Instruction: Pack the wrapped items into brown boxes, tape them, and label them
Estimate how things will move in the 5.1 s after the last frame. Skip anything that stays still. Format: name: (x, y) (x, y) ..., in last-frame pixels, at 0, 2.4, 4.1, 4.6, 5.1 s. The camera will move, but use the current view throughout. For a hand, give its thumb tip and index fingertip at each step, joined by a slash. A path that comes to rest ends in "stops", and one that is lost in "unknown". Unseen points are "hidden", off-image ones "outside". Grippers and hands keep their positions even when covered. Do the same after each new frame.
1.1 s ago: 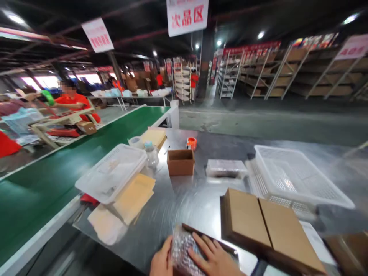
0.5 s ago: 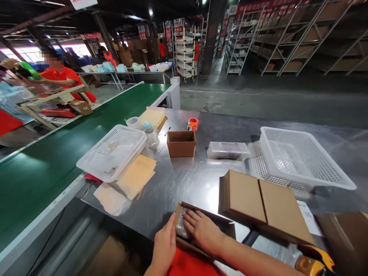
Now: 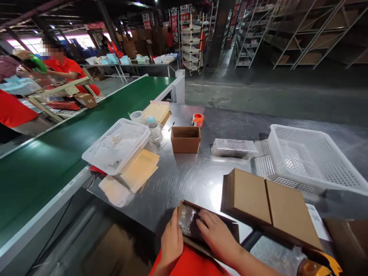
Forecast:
bubble-wrapped item: (189, 220) (199, 228) hidden hidden hidden
small brown cardboard box: (207, 231) (198, 228) (189, 228) (195, 232) (188, 232)
yellow tape dispenser: (316, 266) (316, 266) outside (263, 257) (202, 233)
left hand: (176, 227)/(176, 209) (187, 220)/(175, 192) (172, 244)/(183, 222) (174, 249)/(186, 227) (178, 254)/(180, 206)
right hand: (199, 234)/(192, 222) (212, 228)/(222, 208) (299, 273)/outside unknown

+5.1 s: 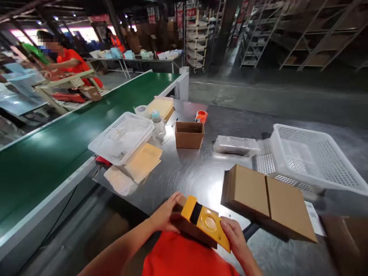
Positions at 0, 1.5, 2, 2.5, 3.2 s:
small brown cardboard box: (190, 222) (181, 217) (183, 217) (179, 219) (189, 219)
yellow tape dispenser: (205, 222) hidden hidden (178, 219) (233, 239)
left hand: (181, 241)/(183, 198) (162, 197)/(164, 201) (174, 204)/(174, 203) (178, 231)/(174, 196) (170, 227)/(178, 194)

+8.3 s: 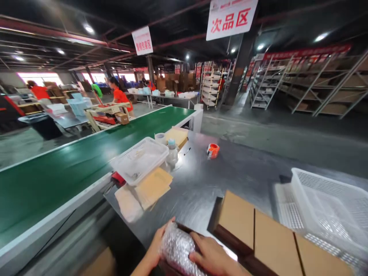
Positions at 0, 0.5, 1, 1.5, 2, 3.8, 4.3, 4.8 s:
bubble-wrapped item: (181, 250) (178, 250) (178, 249) (193, 265) outside hidden hidden hidden
small brown cardboard box: (193, 247) (193, 259) (195, 261) (201, 270) outside (199, 275) outside (197, 272)
yellow tape dispenser: hidden hidden outside outside outside hidden (214, 254) (214, 258)
left hand: (175, 231)/(175, 221) (173, 225)/(175, 218) (177, 227)/(179, 220) (179, 247)/(185, 231) (184, 264)/(186, 245) outside/(196, 268) outside/(197, 244) (197, 237)/(198, 254)
right hand: (189, 258)/(187, 239) (187, 258)/(186, 238) outside/(179, 253) (214, 274)/(228, 248) outside unknown

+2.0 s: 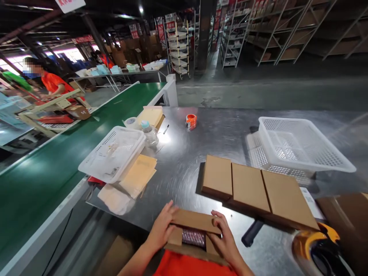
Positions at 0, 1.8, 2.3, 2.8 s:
small brown cardboard box: (194, 235) (193, 229) (195, 238) (186, 235)
yellow tape dispenser: (317, 249) hidden (191, 228) (194, 227)
left hand: (178, 228)/(178, 213) (178, 250)/(189, 226) (187, 250)/(187, 209) (182, 207)/(186, 219)

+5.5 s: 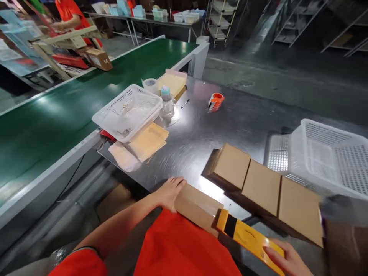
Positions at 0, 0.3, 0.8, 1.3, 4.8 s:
small brown cardboard box: (197, 208) (160, 183) (161, 183) (151, 186) (190, 150)
yellow tape dispenser: (247, 238) (204, 208) (208, 211) (204, 198) outside
strip of white shipping labels: (326, 223) (326, 223) (326, 223) (326, 223) (332, 243)
left hand: (175, 212)/(186, 182) (167, 206)/(183, 176) (172, 207)/(185, 179) (173, 208)/(181, 179) (298, 223)/(273, 217)
right hand: (260, 242)/(266, 255) (214, 210)/(215, 217) (211, 212)/(217, 222) (201, 181)/(206, 188) unknown

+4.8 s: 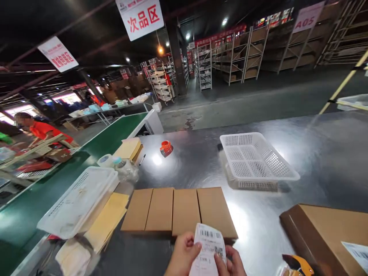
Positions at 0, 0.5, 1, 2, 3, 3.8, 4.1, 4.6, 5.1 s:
strip of white shipping labels: (207, 251) (135, 261) (109, 271) outside outside outside outside outside (173, 262)
single white shipping label: hidden hidden hidden hidden hidden hidden hidden (225, 197) (213, 210)
left hand: (204, 243)/(201, 248) (123, 248)/(131, 247) (104, 246)/(114, 252) (121, 236)/(126, 235) outside/(151, 229) outside outside unknown

